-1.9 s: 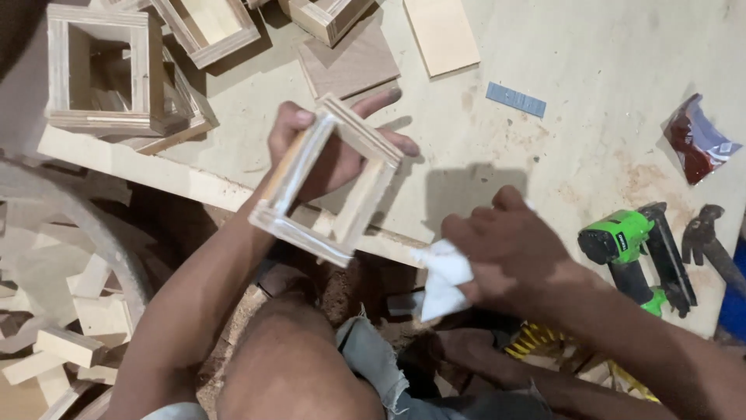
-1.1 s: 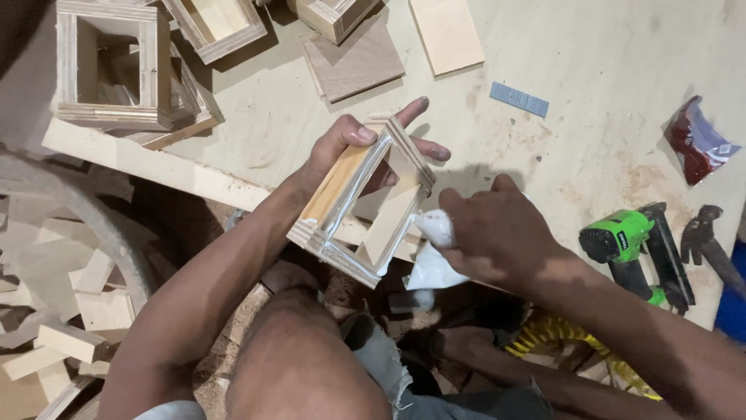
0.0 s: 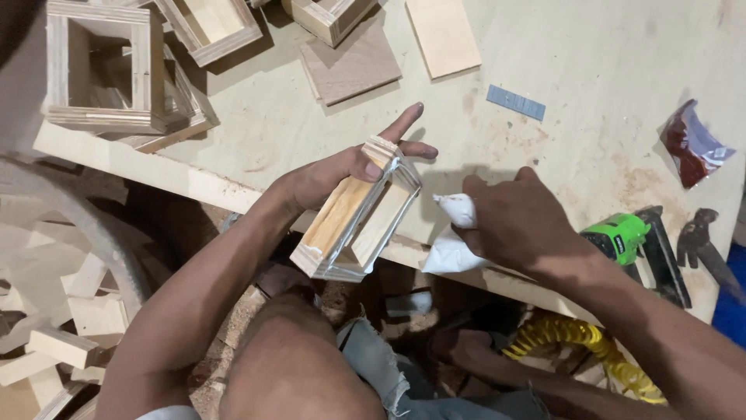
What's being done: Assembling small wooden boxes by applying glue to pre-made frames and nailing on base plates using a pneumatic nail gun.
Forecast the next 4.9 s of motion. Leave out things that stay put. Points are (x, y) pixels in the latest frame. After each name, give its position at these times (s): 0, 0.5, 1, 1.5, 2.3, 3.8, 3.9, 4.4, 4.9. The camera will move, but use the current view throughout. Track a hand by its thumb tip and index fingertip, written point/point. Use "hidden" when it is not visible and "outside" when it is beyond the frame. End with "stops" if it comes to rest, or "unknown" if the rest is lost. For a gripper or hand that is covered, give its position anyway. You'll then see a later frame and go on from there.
small rectangular wooden frame: (357, 210) (373, 215) (387, 179) (366, 170) (366, 170) (370, 174) (377, 174) (448, 191) hidden
white plastic glue bag: (455, 237) (456, 232) (599, 150) (605, 181) stops
brown plywood base plate: (351, 61) (351, 61) (351, 61) (352, 49) (393, 147) (541, 194) (570, 189) (479, 237) (443, 199)
left hand: (379, 182)/(418, 107) (397, 198)/(434, 104) (383, 140)/(375, 69) (353, 100)/(311, 28) (346, 196)/(344, 167) (409, 218)/(320, 174) (406, 222)/(347, 170) (469, 315)/(451, 189) (434, 255)/(418, 168)
right hand: (461, 226)/(472, 203) (466, 222)/(470, 190) (590, 144)/(634, 142) (453, 109)/(460, 80) (436, 128)/(441, 91) (582, 194)/(600, 165) (621, 194)/(635, 175) (527, 244)/(538, 238) (478, 212)/(488, 194)

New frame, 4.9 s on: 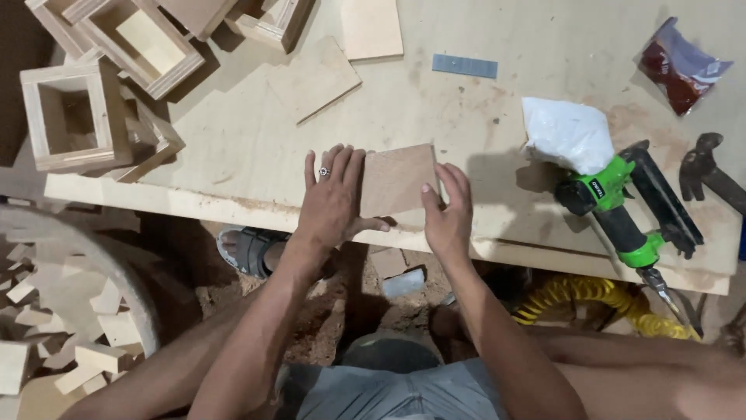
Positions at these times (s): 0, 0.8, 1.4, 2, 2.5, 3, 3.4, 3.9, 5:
brown plywood base plate: (394, 180) (388, 199) (384, 196) (386, 196) (388, 196) (383, 198) (383, 203) (380, 203) (377, 201)
green and black pneumatic nail gun: (622, 208) (622, 208) (622, 208) (622, 208) (622, 208) (639, 209) (518, 189) (455, 160) (457, 177)
left hand: (391, 235)/(362, 155) (375, 246)/(395, 167) (366, 236)/(385, 170) (370, 236)/(387, 167) (369, 234)/(386, 170) (376, 234)/(393, 165) (373, 236)/(388, 166) (372, 235)/(388, 167) (371, 230)/(389, 168)
right hand: (426, 186)/(437, 167) (398, 245)/(410, 217) (393, 236)/(414, 191) (395, 237)/(407, 197) (526, 240)/(562, 204) (626, 235)/(658, 207) (519, 228)/(519, 220) (452, 195)/(472, 194) (448, 218)/(456, 213)

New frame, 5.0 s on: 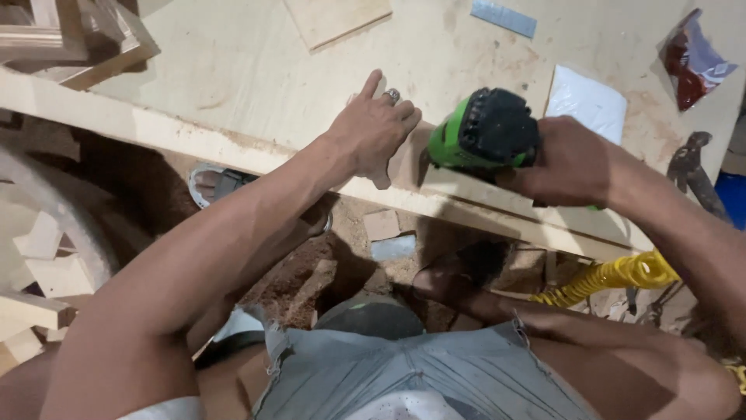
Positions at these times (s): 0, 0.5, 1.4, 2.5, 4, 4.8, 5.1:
brown plywood base plate: (402, 154) (385, 148) (413, 149) (404, 146) (370, 167) stops
green and black pneumatic nail gun: (490, 138) (524, 114) (541, 153) (496, 127) (485, 110) (470, 90) (461, 110)
left hand: (389, 186)/(416, 118) (396, 139)/(371, 83) (390, 185)/(405, 114) (386, 190)/(401, 113) (467, 166)/(499, 20) (462, 141)/(456, 77) (473, 151)/(462, 88)
right hand: (497, 179)/(501, 175) (531, 159)/(545, 146) (537, 193)/(540, 181) (500, 169)/(502, 164) (480, 150)/(490, 142) (475, 138)/(490, 125) (472, 148)/(486, 134)

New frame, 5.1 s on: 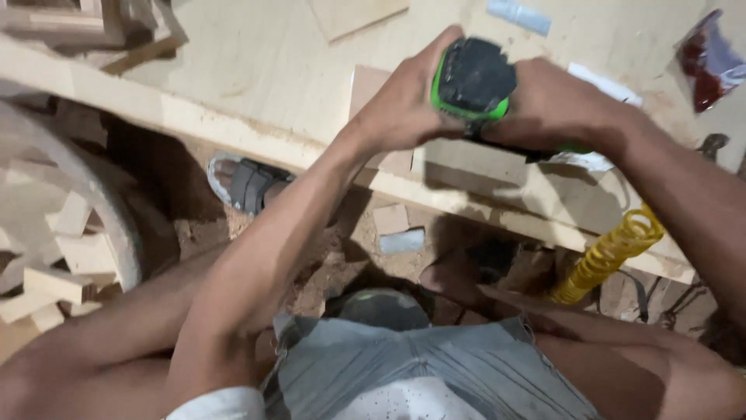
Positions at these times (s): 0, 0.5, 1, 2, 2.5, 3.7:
brown plywood base plate: (380, 114) (380, 114) (397, 134) (435, 124) stops
green and black pneumatic nail gun: (474, 86) (476, 117) (580, 120) (539, 59) (530, 88) (719, 136)
left hand: (484, 129)/(477, 66) (464, 160)/(469, 104) (373, 155)/(443, 119) (532, 109)/(554, 29) (533, 134)/(537, 44) (419, 182)/(448, 69)
right hand: (483, 130)/(498, 116) (479, 154)/(499, 153) (571, 164)/(562, 123) (545, 111)/(560, 90) (538, 135)/(549, 112) (680, 159)/(711, 156)

